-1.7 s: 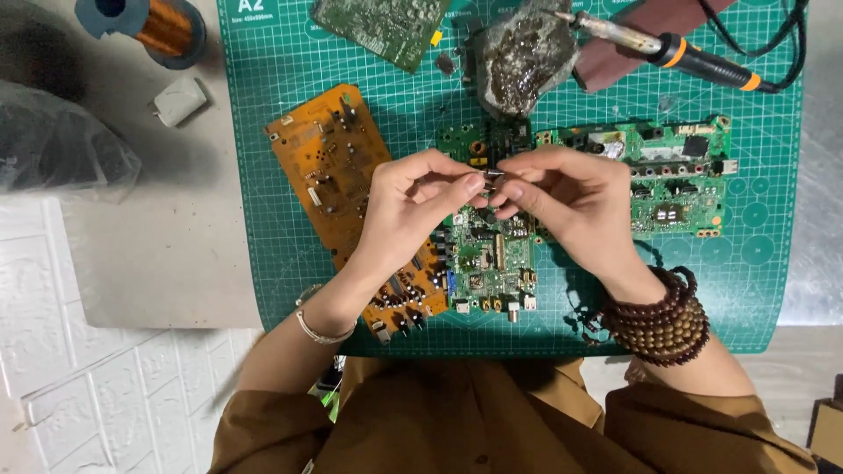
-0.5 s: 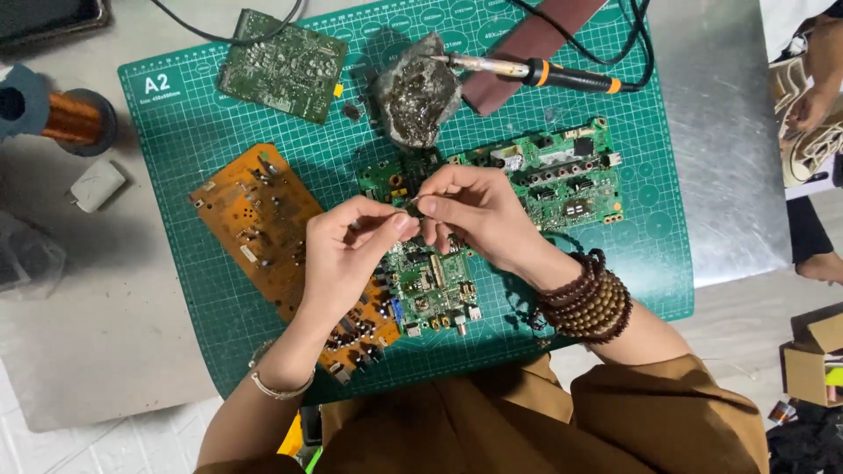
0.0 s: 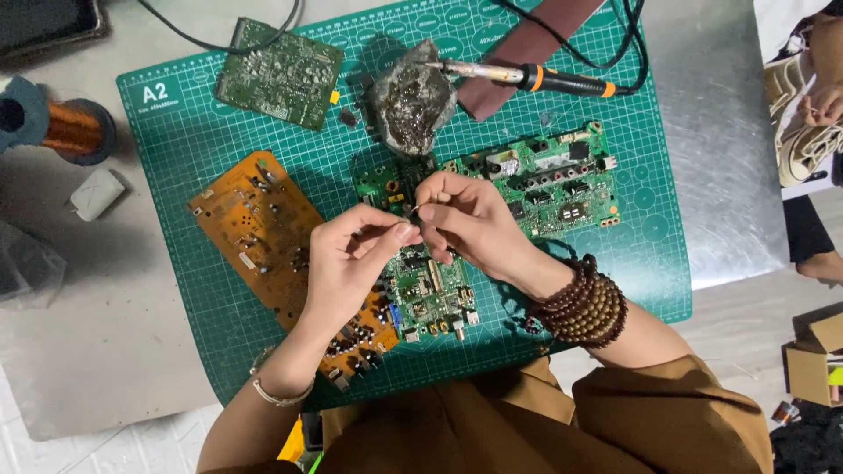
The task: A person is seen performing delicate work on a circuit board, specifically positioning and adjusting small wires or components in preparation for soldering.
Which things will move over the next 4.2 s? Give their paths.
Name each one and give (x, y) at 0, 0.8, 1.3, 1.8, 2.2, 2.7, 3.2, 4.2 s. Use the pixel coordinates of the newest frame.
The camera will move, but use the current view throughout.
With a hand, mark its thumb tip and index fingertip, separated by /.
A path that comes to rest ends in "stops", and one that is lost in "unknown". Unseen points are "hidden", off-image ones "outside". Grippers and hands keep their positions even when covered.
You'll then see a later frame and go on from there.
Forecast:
left hand: (406, 233)/(411, 231) (405, 229)/(405, 229) (396, 218)/(406, 229) (386, 219)/(405, 207) (401, 224)/(405, 214) stops
right hand: (424, 208)/(417, 209) (421, 201)/(421, 213) (418, 220)/(416, 229) (426, 207)/(425, 209) (424, 212)/(418, 220) (422, 211)/(413, 220) (424, 208)/(416, 213) (415, 216)/(407, 221)

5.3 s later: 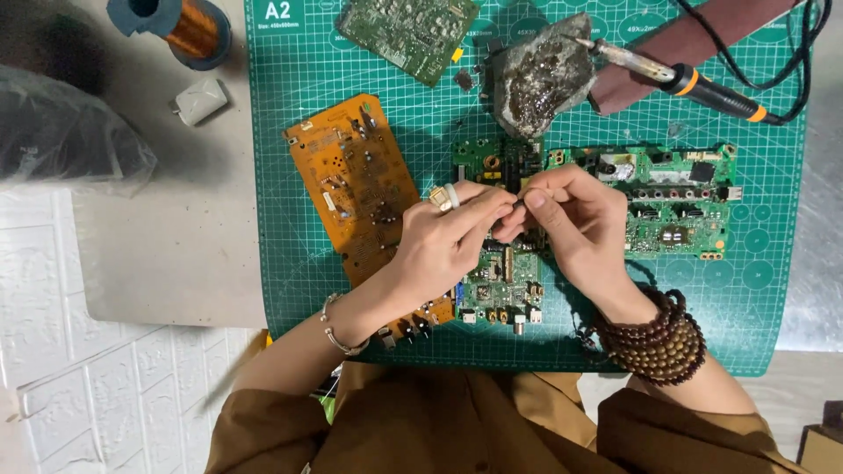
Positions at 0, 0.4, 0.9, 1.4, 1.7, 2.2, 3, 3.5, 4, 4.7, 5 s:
left hand: (494, 205)/(513, 197) (493, 202)/(506, 191) (496, 210)/(510, 204) (498, 197)/(509, 192) (500, 198)/(511, 192) (487, 194)/(507, 177) (511, 231)/(522, 200) (509, 222)/(520, 201) (505, 216)/(515, 164) (488, 191)/(498, 186) (494, 201)/(505, 184)
right hand: (525, 192)/(514, 197) (531, 191)/(520, 191) (521, 192)/(511, 199) (527, 185)/(514, 191) (525, 186)/(516, 186) (523, 200)/(521, 206) (520, 208)/(499, 213) (516, 202)/(495, 212) (519, 198)/(508, 216) (513, 206)/(511, 202) (513, 201)/(503, 206)

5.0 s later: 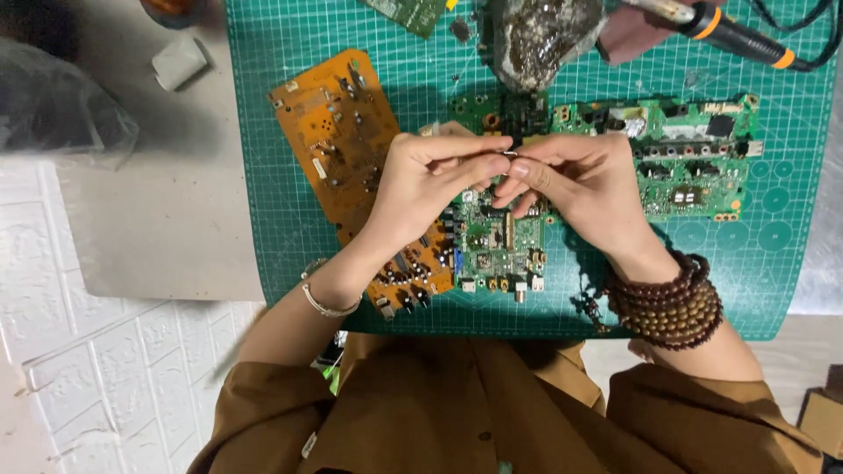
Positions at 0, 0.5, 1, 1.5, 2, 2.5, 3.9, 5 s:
left hand: (494, 163)/(506, 144) (495, 162)/(511, 147) (499, 172)/(505, 159) (502, 176)/(510, 145) (506, 180)/(517, 142) (509, 182)/(522, 145) (501, 171)/(511, 147) (499, 156)/(504, 135)
right hand: (515, 162)/(504, 168) (522, 167)/(511, 176) (521, 163)/(512, 178) (521, 162)/(512, 179) (525, 157)/(514, 177) (520, 162)/(522, 185) (518, 157)/(511, 162) (509, 160)/(503, 147)

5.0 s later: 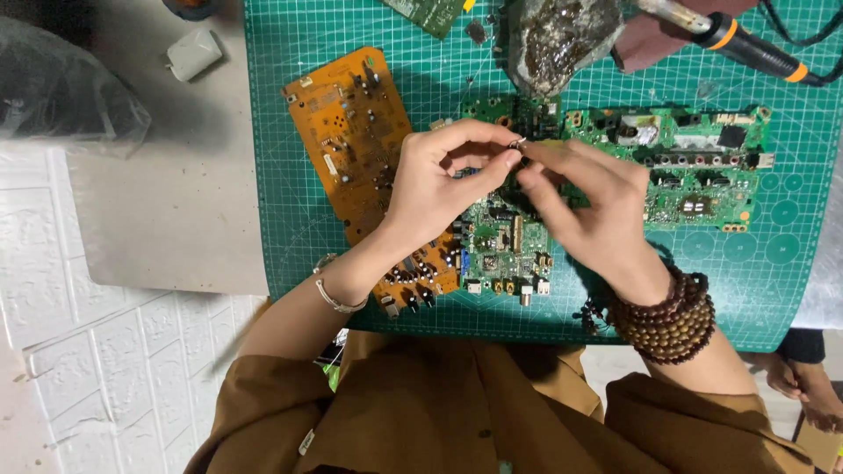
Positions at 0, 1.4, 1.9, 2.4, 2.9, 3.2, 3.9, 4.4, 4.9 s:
small black component with wire leads: (519, 146) (533, 161) (534, 159) (529, 160) (528, 173) (530, 171) (527, 170) (529, 166) (530, 175)
left hand: (513, 158)/(518, 137) (517, 172)/(529, 157) (521, 174)/(527, 161) (513, 175)/(525, 156) (510, 186)/(524, 176) (519, 183)/(530, 171) (512, 177)/(525, 169) (517, 173)/(532, 169) (516, 184)/(529, 182)
right hand: (522, 163)/(516, 150) (537, 171)/(539, 161) (537, 171)/(546, 160) (536, 172)/(541, 165) (534, 184)/(551, 162) (528, 181)/(537, 150) (524, 181)/(542, 158) (523, 182)/(542, 157) (520, 187)/(535, 143)

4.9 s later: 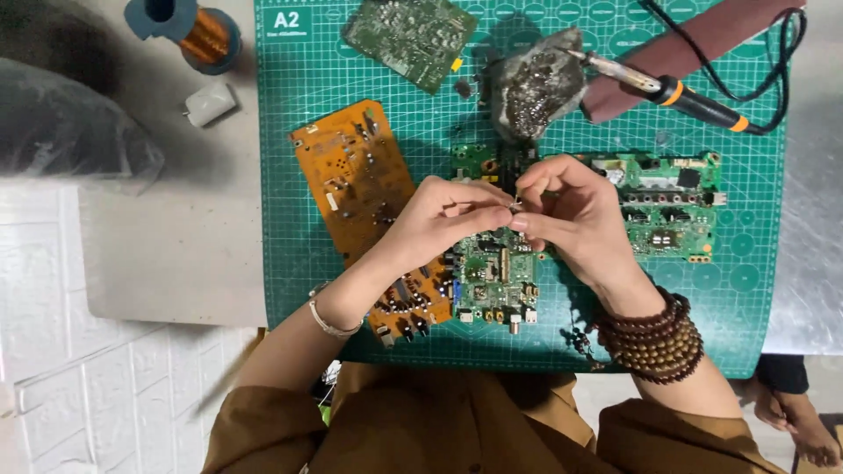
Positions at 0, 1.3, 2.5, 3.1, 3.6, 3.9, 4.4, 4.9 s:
small black component with wire leads: (515, 209) (513, 194) (512, 184) (510, 187) (510, 192) (513, 194) (510, 199) (510, 206)
left hand: (503, 217)/(514, 216) (505, 206)/(515, 191) (496, 193)/(504, 178) (499, 196)/(502, 180) (503, 199)/(504, 185) (502, 200)/(506, 186) (501, 209)/(508, 193) (503, 217)/(506, 198)
right hand: (507, 220)/(519, 182) (508, 201)/(518, 199) (530, 192)/(531, 194) (520, 195)/(520, 197) (514, 198)/(514, 199) (511, 201)/(513, 204) (512, 202)/(506, 211) (515, 205)/(502, 225)

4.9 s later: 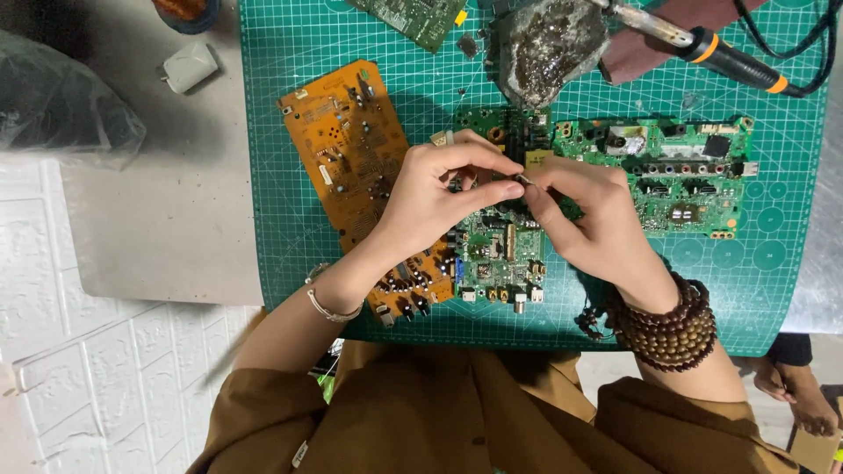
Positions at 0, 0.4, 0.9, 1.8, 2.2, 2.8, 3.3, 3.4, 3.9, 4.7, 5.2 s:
small black component with wire leads: (522, 180) (525, 181) (524, 183) (519, 170) (519, 165) (514, 161) (517, 159) (515, 158) (509, 160) (518, 162) (519, 170)
left hand: (513, 193)/(517, 172) (517, 187)/(521, 174) (517, 190)/(519, 179) (518, 179)/(510, 168) (509, 175)/(514, 165) (512, 175)/(517, 167) (507, 171)/(512, 159) (511, 173)/(512, 160) (512, 174)/(512, 160) (502, 171)/(514, 161) (505, 178)/(518, 171)
right hand: (528, 180)/(512, 202) (540, 184)/(511, 197) (533, 192)/(509, 206) (529, 184)/(500, 186) (534, 181)/(509, 189) (517, 180)/(517, 150) (515, 178)/(517, 148) (512, 178)/(519, 150) (508, 176)/(514, 152) (523, 181)/(520, 149) (514, 185)/(517, 157)

